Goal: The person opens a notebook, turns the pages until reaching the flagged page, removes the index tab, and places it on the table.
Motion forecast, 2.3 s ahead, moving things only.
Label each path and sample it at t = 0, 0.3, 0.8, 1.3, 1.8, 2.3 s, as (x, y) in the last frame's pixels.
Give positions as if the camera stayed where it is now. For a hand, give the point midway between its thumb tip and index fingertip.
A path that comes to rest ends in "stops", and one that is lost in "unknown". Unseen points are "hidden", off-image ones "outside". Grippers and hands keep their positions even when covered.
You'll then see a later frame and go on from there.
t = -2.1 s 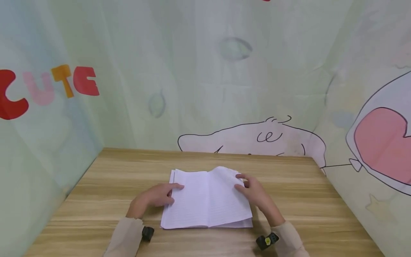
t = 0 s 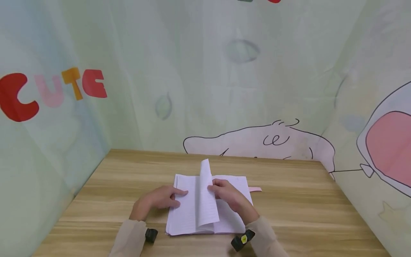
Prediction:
left hand: (177, 198) (177, 196) (179, 186) (183, 183) (178, 195) (177, 195)
right hand: (200, 187) (194, 192) (188, 193) (180, 196) (186, 200) (208, 193)

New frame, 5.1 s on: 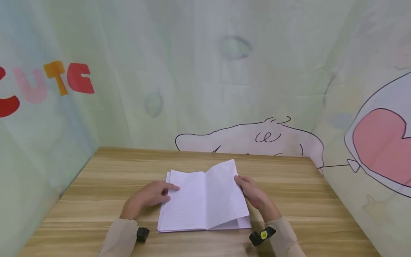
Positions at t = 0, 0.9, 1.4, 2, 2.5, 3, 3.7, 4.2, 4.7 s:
left hand: (167, 193) (168, 193) (168, 193) (174, 181) (173, 186) (169, 184) (171, 191) stops
right hand: (224, 178) (202, 177) (189, 185) (180, 191) (178, 190) (188, 188) (217, 187) (227, 192) (226, 194)

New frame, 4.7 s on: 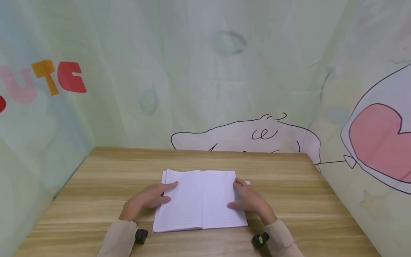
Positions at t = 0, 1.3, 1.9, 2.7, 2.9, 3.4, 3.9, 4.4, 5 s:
left hand: (168, 190) (168, 190) (168, 190) (167, 191) (165, 191) (164, 191) (166, 189) (166, 193) (163, 181)
right hand: (223, 192) (218, 191) (216, 196) (210, 183) (205, 179) (183, 183) (173, 190) (166, 192) (172, 195)

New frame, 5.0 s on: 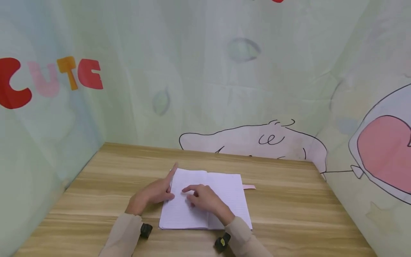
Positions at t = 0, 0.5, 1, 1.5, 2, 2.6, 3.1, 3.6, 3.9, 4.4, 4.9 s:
left hand: (170, 179) (172, 189) stops
right hand: (178, 193) (198, 185) (215, 186) (228, 191) (229, 192) (228, 189) (233, 188) (232, 187) (232, 187) (230, 185) (231, 180)

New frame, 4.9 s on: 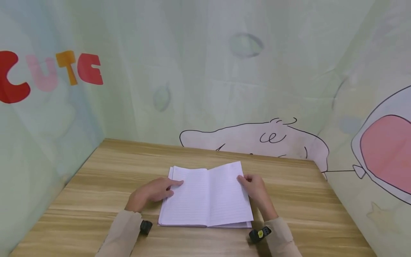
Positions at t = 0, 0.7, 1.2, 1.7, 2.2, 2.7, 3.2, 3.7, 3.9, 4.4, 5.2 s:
left hand: (171, 187) (171, 187) (175, 188) (175, 187) (178, 182) (182, 186) (172, 192) stops
right hand: (231, 178) (224, 172) (215, 172) (201, 174) (189, 181) (180, 185) (184, 186) (202, 183) (210, 180) (229, 177) (231, 183)

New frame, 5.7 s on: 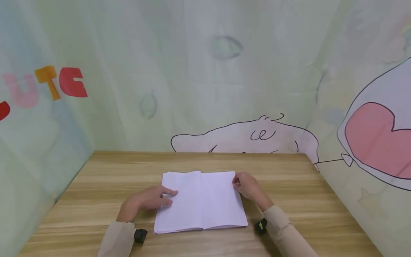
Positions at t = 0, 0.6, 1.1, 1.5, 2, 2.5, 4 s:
pink index tab: (236, 184) (236, 185) (240, 186) (249, 188) (255, 191) (256, 191) (261, 191)
right hand: (225, 184) (226, 185) (229, 184) (238, 186) (244, 188) (246, 188) (256, 175)

